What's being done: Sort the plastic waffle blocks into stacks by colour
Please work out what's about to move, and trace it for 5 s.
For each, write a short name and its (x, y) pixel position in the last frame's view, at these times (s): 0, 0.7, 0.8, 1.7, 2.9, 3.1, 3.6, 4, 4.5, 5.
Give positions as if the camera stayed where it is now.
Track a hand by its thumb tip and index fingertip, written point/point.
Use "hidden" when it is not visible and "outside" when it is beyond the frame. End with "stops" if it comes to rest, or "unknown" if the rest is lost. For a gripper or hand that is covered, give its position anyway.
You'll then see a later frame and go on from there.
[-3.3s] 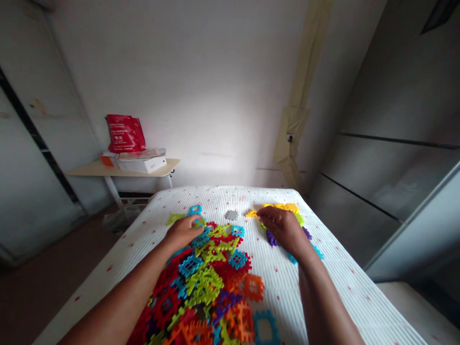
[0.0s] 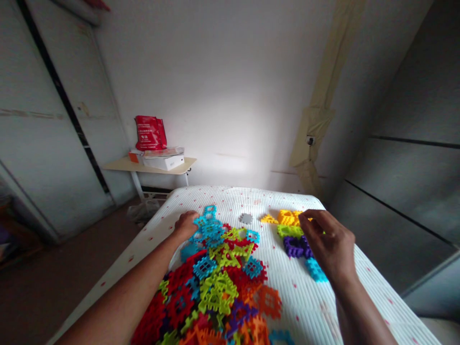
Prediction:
lime green triangular block: hidden hidden hidden hidden hidden (244, 239) (241, 244) (246, 240) (268, 226) (264, 231)
left hand: (204, 221)/(203, 216) (186, 230)/(194, 229) (197, 228)/(204, 224) (217, 252)/(226, 244) (237, 258)/(235, 264) (236, 254)/(237, 260) (239, 250)/(240, 247) (243, 240)/(239, 244) (202, 248)/(200, 245) (139, 268)/(144, 272)
right hand: (304, 219)/(302, 222) (303, 220)/(302, 222) (305, 221)/(303, 223) (325, 220)/(323, 221) (362, 220)/(356, 219) (376, 221)/(368, 220) (288, 230)/(280, 226) (250, 249)/(245, 231) (269, 233)/(264, 219) (270, 234)/(263, 227)

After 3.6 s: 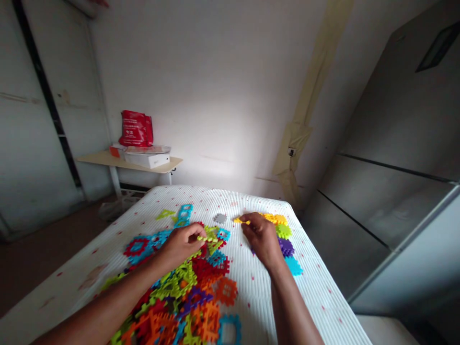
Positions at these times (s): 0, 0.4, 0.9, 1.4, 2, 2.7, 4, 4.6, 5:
lime green triangular block: (205, 237) (209, 233) (235, 225) (234, 231) (233, 232) (233, 233) (237, 233) stops
small blue square frame block: (185, 208) (185, 208) (185, 208) (185, 208) (185, 208) (185, 208) (190, 213) (187, 216) (175, 272)
blue toothed square frame block: (183, 217) (183, 217) (183, 217) (183, 217) (183, 217) (183, 217) hidden (180, 222) (168, 278)
left hand: (202, 242)/(204, 241) (206, 233)/(204, 238) (165, 237)/(166, 236) (101, 259)/(106, 264) (107, 263)/(110, 265) (108, 262)/(111, 265) (190, 217)/(187, 212) (182, 225)/(182, 224) (166, 290)/(168, 277)
right hand: (246, 225)/(240, 221) (212, 242)/(211, 226) (236, 231)/(234, 219) (239, 233)/(234, 227) (236, 233)/(235, 229) (239, 233)/(235, 230) (239, 273)/(237, 279) stops

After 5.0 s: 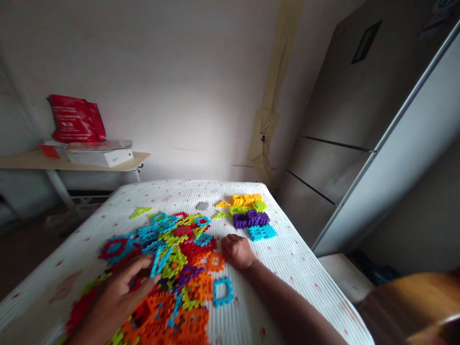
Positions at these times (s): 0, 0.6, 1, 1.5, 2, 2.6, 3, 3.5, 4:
small blue square frame block: (162, 257) (145, 261) (147, 266) (171, 276) (178, 290) (235, 238) (238, 243) (239, 235) (240, 234)
blue toothed square frame block: (156, 265) (131, 270) (137, 277) (159, 292) (162, 300) (155, 287) (155, 288) (155, 287) (166, 284)
left hand: (156, 274)/(155, 264) (144, 273)/(151, 260) (149, 281)/(154, 266) (149, 298)/(163, 286) (158, 302)/(169, 286) (157, 296)/(166, 283) (158, 293)/(166, 282) (158, 291)/(165, 277) (164, 295)/(170, 278)
right hand: (224, 247)/(224, 250) (226, 243)/(226, 248) (228, 242)/(225, 246) (175, 289)/(178, 267) (175, 315)/(179, 286) (232, 244)/(238, 240) (238, 248)/(239, 246) (240, 241)/(238, 244) (239, 241)/(237, 242)

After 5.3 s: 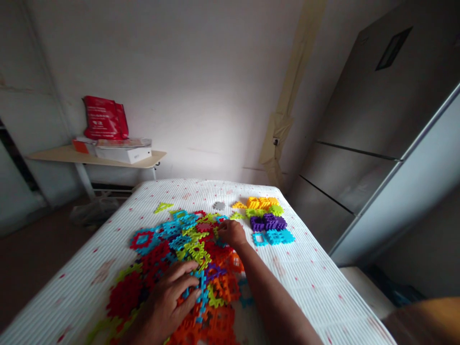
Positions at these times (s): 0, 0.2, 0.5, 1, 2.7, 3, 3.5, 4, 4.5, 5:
lime green triangular block: (217, 230) (219, 230) (217, 231) (218, 226) (236, 214) (237, 214) (240, 214) stops
left hand: (196, 289)/(197, 289) (196, 287)/(197, 289) (196, 287)/(197, 290) (195, 287)/(198, 288) (197, 287)/(198, 288) (195, 287)/(197, 288) (194, 285)/(196, 287) (175, 246)/(186, 253) (149, 261)/(157, 253) outside/(133, 336)
right hand: (222, 231)/(219, 229) (227, 229)/(221, 225) (226, 235)/(218, 229) (227, 230)/(221, 222) (235, 217)/(236, 212) unknown

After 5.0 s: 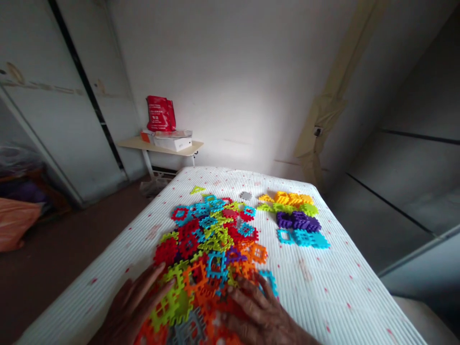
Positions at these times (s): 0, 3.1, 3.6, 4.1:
right hand: (241, 341)/(225, 321) (273, 257)/(266, 244) (278, 248)/(272, 241) (274, 253)/(265, 245)

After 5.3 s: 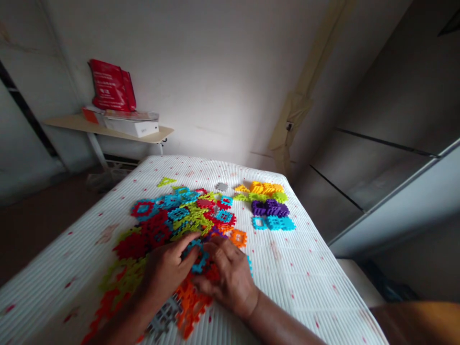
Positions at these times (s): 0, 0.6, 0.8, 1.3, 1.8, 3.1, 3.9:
blue toothed square frame block: (195, 255) (204, 247) (206, 247) (260, 220) stops
blue open square frame block: (248, 265) (248, 265) (248, 265) (248, 265) (248, 265) (262, 256) (261, 243)
left hand: (195, 245)/(201, 235) (202, 245)/(196, 248) (205, 250)/(196, 257) (200, 242)/(199, 235) (198, 243)/(197, 237) (204, 254)/(209, 254) (202, 254)/(207, 254)
right hand: (195, 280)/(201, 249) (208, 266)/(213, 245) (202, 269)/(209, 246) (258, 221)/(262, 219) (258, 225)/(261, 225) (271, 264)/(264, 250) (261, 247)/(265, 243)

